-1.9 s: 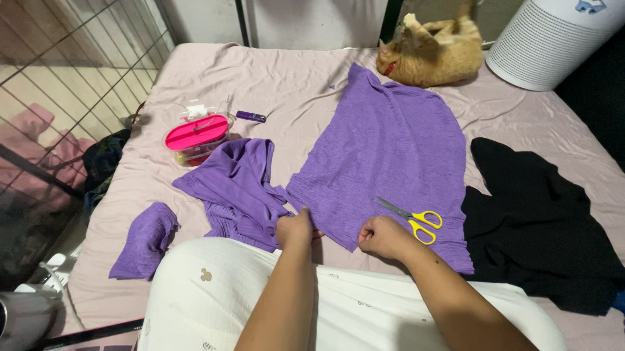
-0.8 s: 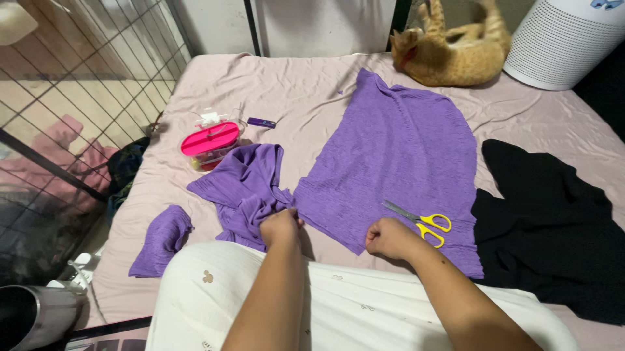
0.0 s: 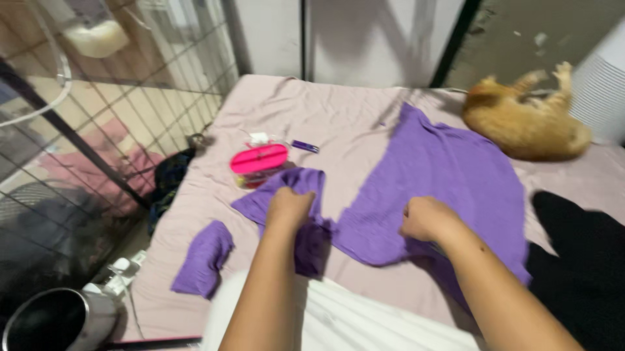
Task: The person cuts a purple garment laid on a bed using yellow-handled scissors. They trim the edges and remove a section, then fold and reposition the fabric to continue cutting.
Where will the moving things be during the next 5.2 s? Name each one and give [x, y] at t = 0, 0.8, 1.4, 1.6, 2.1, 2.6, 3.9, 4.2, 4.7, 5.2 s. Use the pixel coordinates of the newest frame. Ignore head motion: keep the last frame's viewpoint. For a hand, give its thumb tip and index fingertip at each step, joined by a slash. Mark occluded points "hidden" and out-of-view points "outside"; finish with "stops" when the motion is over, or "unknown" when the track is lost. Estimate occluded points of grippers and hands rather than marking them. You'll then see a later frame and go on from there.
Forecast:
large flat purple fabric panel: [447, 190] [447, 190] [447, 190] [447, 190] [441, 207] [440, 206] [438, 203] stops
left hand: [310, 195]/[297, 203] [222, 180]/[223, 188] [317, 201]/[308, 209] [333, 224]/[324, 228] [333, 239]/[325, 236] [328, 237]/[324, 238] [338, 227]/[338, 229] [339, 225]/[339, 227] [337, 226]/[337, 229] [329, 224]/[330, 228]
right hand: [409, 229]/[414, 226] [273, 151]/[277, 151] [365, 216]/[368, 213] [371, 247]/[371, 244] [370, 260]/[369, 245] [349, 246]/[347, 241] [345, 241]/[348, 235] [348, 238]/[348, 231] [345, 234]/[344, 231] [300, 164]/[304, 159]

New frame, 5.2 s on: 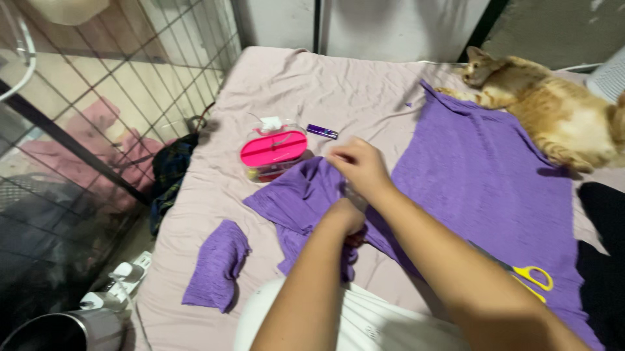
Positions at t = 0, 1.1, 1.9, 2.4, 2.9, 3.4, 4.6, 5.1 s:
yellow-handled scissors: [512, 270] [538, 272] [561, 291] [559, 292] [559, 291] [561, 247] [530, 268] [530, 312]
large flat purple fabric panel: [478, 195] [491, 200] [484, 200] [477, 199] [482, 199] [483, 203] [480, 203] [491, 204]
left hand: [357, 223]/[357, 227] [390, 228]/[376, 222] [456, 279]/[448, 278] [478, 266]/[471, 265] [477, 259]/[470, 262] [412, 243]/[413, 262] [369, 238]/[355, 240] [366, 234]/[356, 238]
right hand: [329, 159]/[333, 153] [537, 276]/[535, 261] [560, 305]/[562, 311] [562, 307]/[564, 316] [557, 304]/[562, 319] [534, 265]/[525, 261] [501, 287]/[519, 277] [524, 318]/[523, 306]

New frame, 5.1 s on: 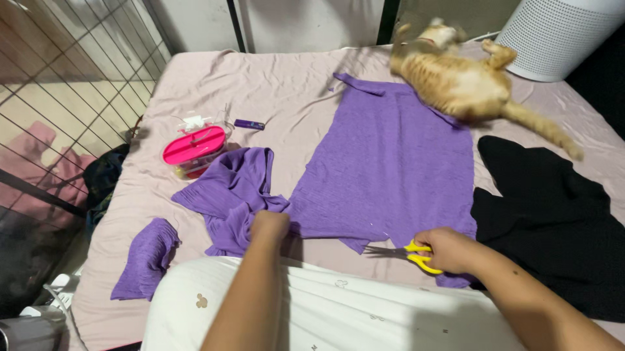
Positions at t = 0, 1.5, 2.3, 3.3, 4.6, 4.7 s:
yellow-handled scissors: [407, 253] [421, 246] [423, 250] [404, 242] stops
large flat purple fabric panel: [393, 171] [382, 166] stops
left hand: [283, 215]/[278, 221] [370, 231]/[363, 237] stops
right hand: [419, 262]/[419, 253] [424, 247]/[445, 265] [428, 254]/[447, 269] [405, 246]/[425, 261] [401, 246]/[421, 258] [402, 246]/[422, 256]

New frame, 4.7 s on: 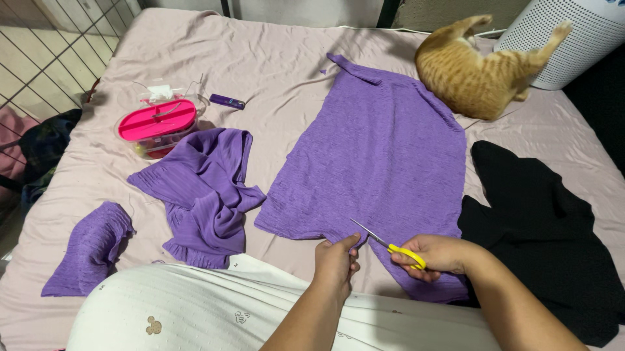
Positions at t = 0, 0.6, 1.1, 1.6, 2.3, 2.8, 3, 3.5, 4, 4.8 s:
yellow-handled scissors: [390, 248] [392, 247] [387, 245] [390, 244] [380, 239] [376, 235] [375, 235] [373, 232] [372, 229] [371, 225]
right hand: [392, 254]/[412, 268] [394, 254]/[414, 266] [388, 253]/[408, 265] [391, 253]/[413, 263] [380, 248]/[400, 261] [376, 246]/[395, 257] [374, 245]/[393, 258] [371, 241]/[386, 257] [371, 238]/[389, 252] [370, 235]/[385, 249]

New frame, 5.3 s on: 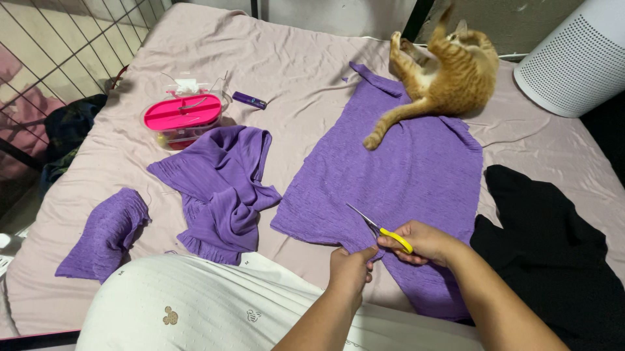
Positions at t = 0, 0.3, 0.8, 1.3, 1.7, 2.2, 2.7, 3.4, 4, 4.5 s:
yellow-handled scissors: [381, 231] [381, 228] [381, 225] [379, 224] [377, 221] [374, 220] [372, 218] [368, 212] stops
right hand: [380, 239]/[396, 253] [381, 236]/[399, 250] [379, 235]/[401, 246] [376, 233]/[394, 245] [374, 229]/[398, 241] [371, 227]/[390, 239] [368, 226]/[391, 236] [364, 220]/[389, 231] stops

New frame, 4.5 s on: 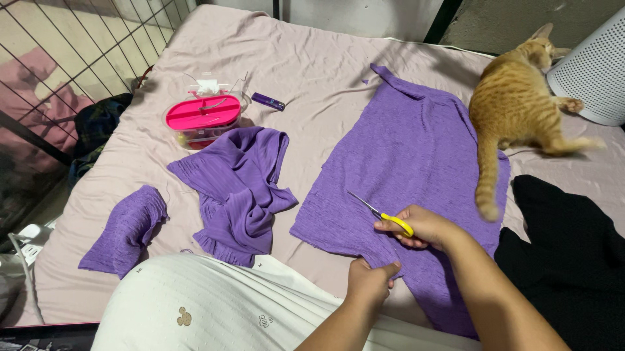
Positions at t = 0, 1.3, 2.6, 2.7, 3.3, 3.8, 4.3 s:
yellow-handled scissors: [383, 216] [377, 211] [373, 207] [372, 205] [372, 201] stops
left hand: [399, 264]/[394, 267] [321, 178]/[312, 175] [330, 183]/[320, 178] [330, 179]/[325, 177] [331, 174]/[332, 170] [334, 178]/[334, 169] [338, 182]/[335, 173]
right hand: [377, 223]/[405, 234] [371, 218]/[398, 232] [369, 215]/[388, 227] [368, 212]/[390, 225] [369, 206]/[389, 223] [366, 209]/[385, 222] [367, 205]/[383, 222]

